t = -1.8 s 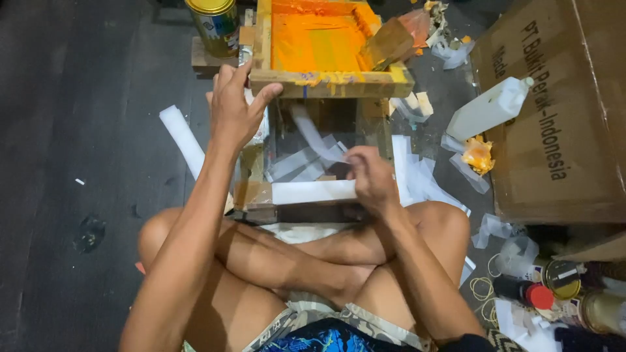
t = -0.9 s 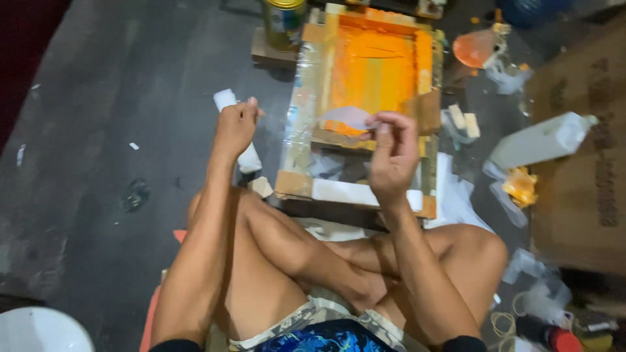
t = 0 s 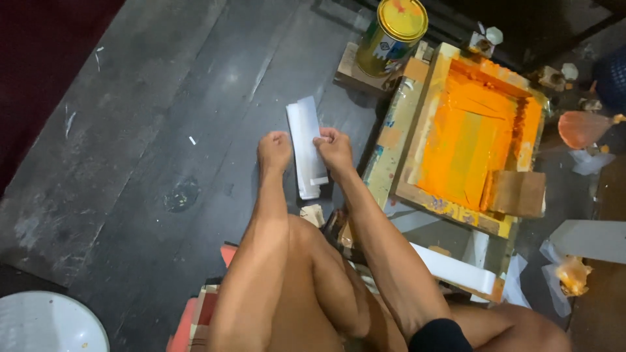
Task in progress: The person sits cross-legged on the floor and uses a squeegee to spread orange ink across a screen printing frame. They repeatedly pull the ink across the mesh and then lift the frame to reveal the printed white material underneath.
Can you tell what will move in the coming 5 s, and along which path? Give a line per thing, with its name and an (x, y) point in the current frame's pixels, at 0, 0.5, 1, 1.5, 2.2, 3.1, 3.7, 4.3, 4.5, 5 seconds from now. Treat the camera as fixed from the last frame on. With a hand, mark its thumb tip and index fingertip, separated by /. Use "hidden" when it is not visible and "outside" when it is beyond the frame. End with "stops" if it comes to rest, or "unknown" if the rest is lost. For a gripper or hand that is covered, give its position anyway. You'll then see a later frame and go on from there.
wooden screen printing frame with orange ink: (471, 139) (471, 139) (471, 139) (471, 139) (471, 139) (471, 139) (471, 139) (473, 140) (497, 133) (531, 121)
translucent white strip: (310, 140) (303, 149) stops
translucent white strip: hidden hidden hidden (448, 270) (487, 288) (478, 279) (483, 280) (488, 260) (483, 237) (460, 195)
left hand: (285, 134)/(284, 134) (297, 140)/(286, 134) (303, 138)/(292, 129) (428, 266)/(429, 248) (463, 279)/(461, 273) (440, 241)/(438, 239) (399, 212)/(396, 199) (400, 193)/(397, 180) (433, 177)/(425, 163) (477, 147)/(467, 135)
right hand: (315, 139)/(317, 132) (311, 155)/(313, 145) (347, 160)/(346, 150) (490, 282)/(504, 272) (521, 297)/(514, 293) (524, 306)/(527, 289) (539, 318)/(534, 301) (516, 302)/(514, 283) (492, 286)/(507, 260) (434, 250)/(433, 233)

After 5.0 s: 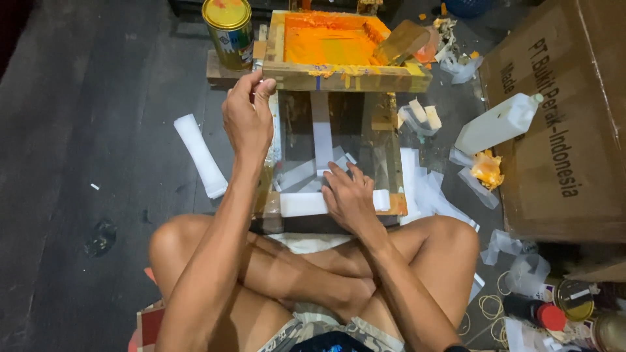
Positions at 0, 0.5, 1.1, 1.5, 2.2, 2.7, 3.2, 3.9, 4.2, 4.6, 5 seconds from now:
wooden screen printing frame with orange ink: (333, 47) (334, 41) (332, 37) (333, 36) (330, 58) (325, 86) stops
wooden squeegee: (402, 42) (402, 42) (402, 42) (402, 42) (402, 42) (402, 42) (373, 100) (319, 36) (309, 66) (314, 93) (321, 43)
translucent white strip: (322, 132) (329, 119) (326, 116) (327, 117) (328, 126) hidden hidden hidden hidden hidden hidden
left hand: (270, 80)/(265, 74) (269, 73)/(263, 69) (266, 69)/(262, 66) (268, 70)/(262, 68) (271, 108)/(262, 104) (275, 157)/(269, 152) (291, 96)/(273, 102) (284, 99)/(272, 99) stops
right hand: (324, 187)/(322, 174) (330, 172)/(330, 161) (328, 171)/(327, 157) (329, 174)/(328, 157) (336, 177)/(335, 162) (340, 182)/(338, 167) (389, 132)/(406, 115) (329, 77)/(323, 67) (334, 118)/(325, 112) (339, 141)/(331, 136) (335, 78)/(326, 68)

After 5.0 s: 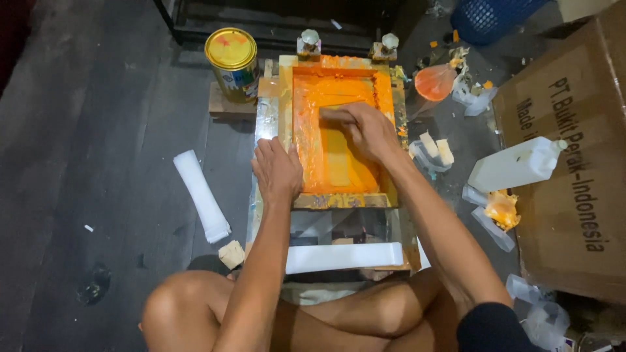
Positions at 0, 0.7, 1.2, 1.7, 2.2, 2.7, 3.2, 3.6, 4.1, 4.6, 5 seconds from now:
wooden squeegee: (338, 115) (342, 198) (336, 115) (341, 201) (346, 134) (341, 173) (346, 200) (344, 125) (340, 178) (350, 207) (374, 193)
left hand: (292, 145)/(280, 143) (292, 148)/(279, 144) (291, 144)/(282, 144) (291, 146)/(279, 144) (289, 147)/(279, 146) (288, 146)/(279, 144) (291, 147)/(280, 143) (296, 156)/(279, 145) (296, 155)/(278, 143) (289, 165)/(277, 154) (286, 183)/(274, 174)
right hand: (347, 123)/(337, 113) (350, 196)/(343, 193) (342, 120)/(333, 110) (354, 195)/(343, 193) (356, 144)/(345, 133) (353, 172)/(336, 163) (356, 196)/(343, 190) (354, 131)/(341, 120) (350, 179)/(338, 170) (359, 197)/(346, 187) (371, 184)/(367, 173)

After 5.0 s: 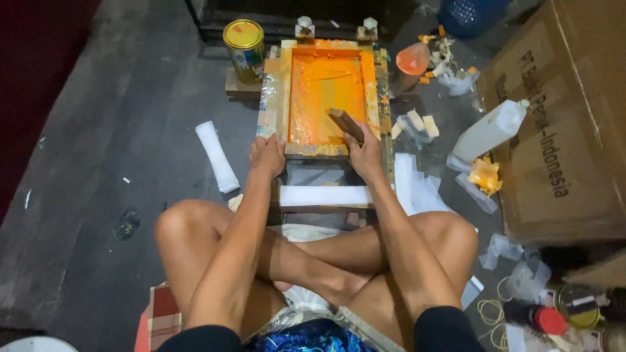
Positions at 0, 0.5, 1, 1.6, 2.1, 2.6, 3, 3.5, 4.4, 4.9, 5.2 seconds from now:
wooden squeegee: (346, 125) (344, 128) (344, 122) (326, 102) (330, 141) (328, 80) (333, 127) (351, 132) (324, 119) (325, 137) (327, 90)
left hand: (285, 140)/(275, 137) (287, 140)/(273, 138) (291, 99)/(290, 87) (283, 96)/(278, 92) (282, 107)/(279, 105) (280, 103)/(280, 103) (283, 110)/(276, 101) (291, 110)/(273, 102) (284, 109)/(279, 107) stops
right hand: (351, 131)/(347, 122) (346, 131)/(343, 128) (344, 130)/(343, 121) (333, 109)/(322, 96) (340, 145)/(328, 137) (331, 86)/(323, 77) (349, 139)/(338, 122) (350, 139)/(352, 126) (329, 118)/(320, 117) (333, 135)/(326, 133) (338, 94)/(327, 86)

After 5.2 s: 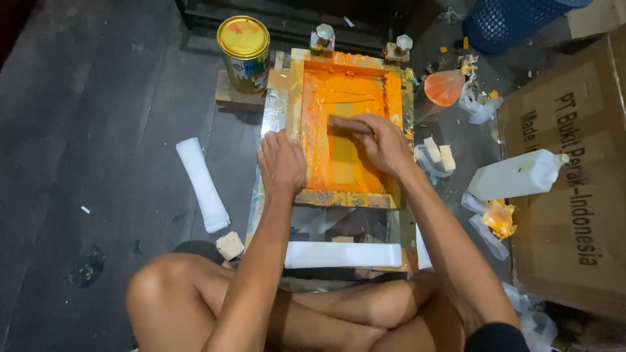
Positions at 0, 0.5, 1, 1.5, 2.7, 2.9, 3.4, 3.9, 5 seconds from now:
wooden squeegee: (349, 124) (344, 187) (350, 162) (344, 142) (346, 144) (347, 193) (356, 143) (343, 167) (399, 172)
left hand: (297, 141)/(289, 136) (294, 141)/(288, 136) (294, 142)/(287, 137) (294, 141)/(289, 135) (294, 140)/(287, 135) (292, 142)/(287, 135) (294, 143)/(286, 136) (294, 141)/(285, 135) (294, 163)/(283, 149)
right hand: (363, 130)/(350, 119) (360, 180)/(348, 173) (364, 169)/(343, 155) (357, 149)/(337, 134) (355, 151)/(339, 139) (363, 195)/(348, 185) (368, 146)/(353, 137) (355, 168)/(342, 161) (386, 180)/(414, 166)

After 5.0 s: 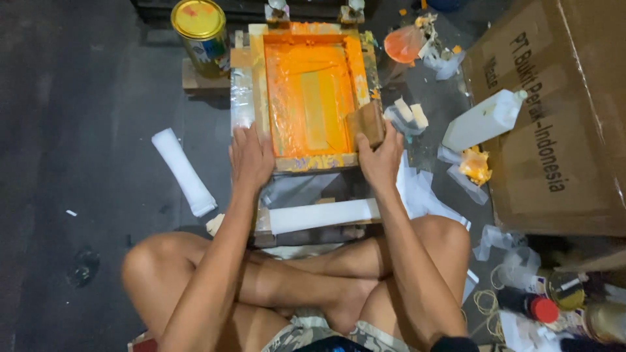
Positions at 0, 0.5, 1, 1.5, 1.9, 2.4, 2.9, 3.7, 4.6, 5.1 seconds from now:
wooden screen printing frame with orange ink: (309, 96) (312, 87) (316, 62) (317, 57) (311, 80) (311, 98) stops
wooden squeegee: (366, 125) (365, 111) stops
translucent white strip: hidden (318, 163) (318, 163) (291, 144) (338, 215) (281, 162) (144, 148) (183, 170) stops
left hand: (268, 135)/(256, 125) (280, 150)/(253, 130) (267, 97)/(245, 81) (265, 89)/(244, 76) (279, 134)/(251, 118) (265, 170)/(258, 152) (153, 167)/(168, 173) (173, 160)/(183, 164) (181, 148)/(166, 146) (296, 219)/(294, 204)
right hand: (357, 138)/(383, 122) (345, 192)/(339, 185) (327, 186)/(321, 183) (320, 187)/(313, 185) (392, 176)/(384, 173) (332, 134)/(329, 130) (159, 138)/(155, 137) (210, 186)/(204, 178) (210, 164)/(196, 146) (364, 210)/(371, 191)

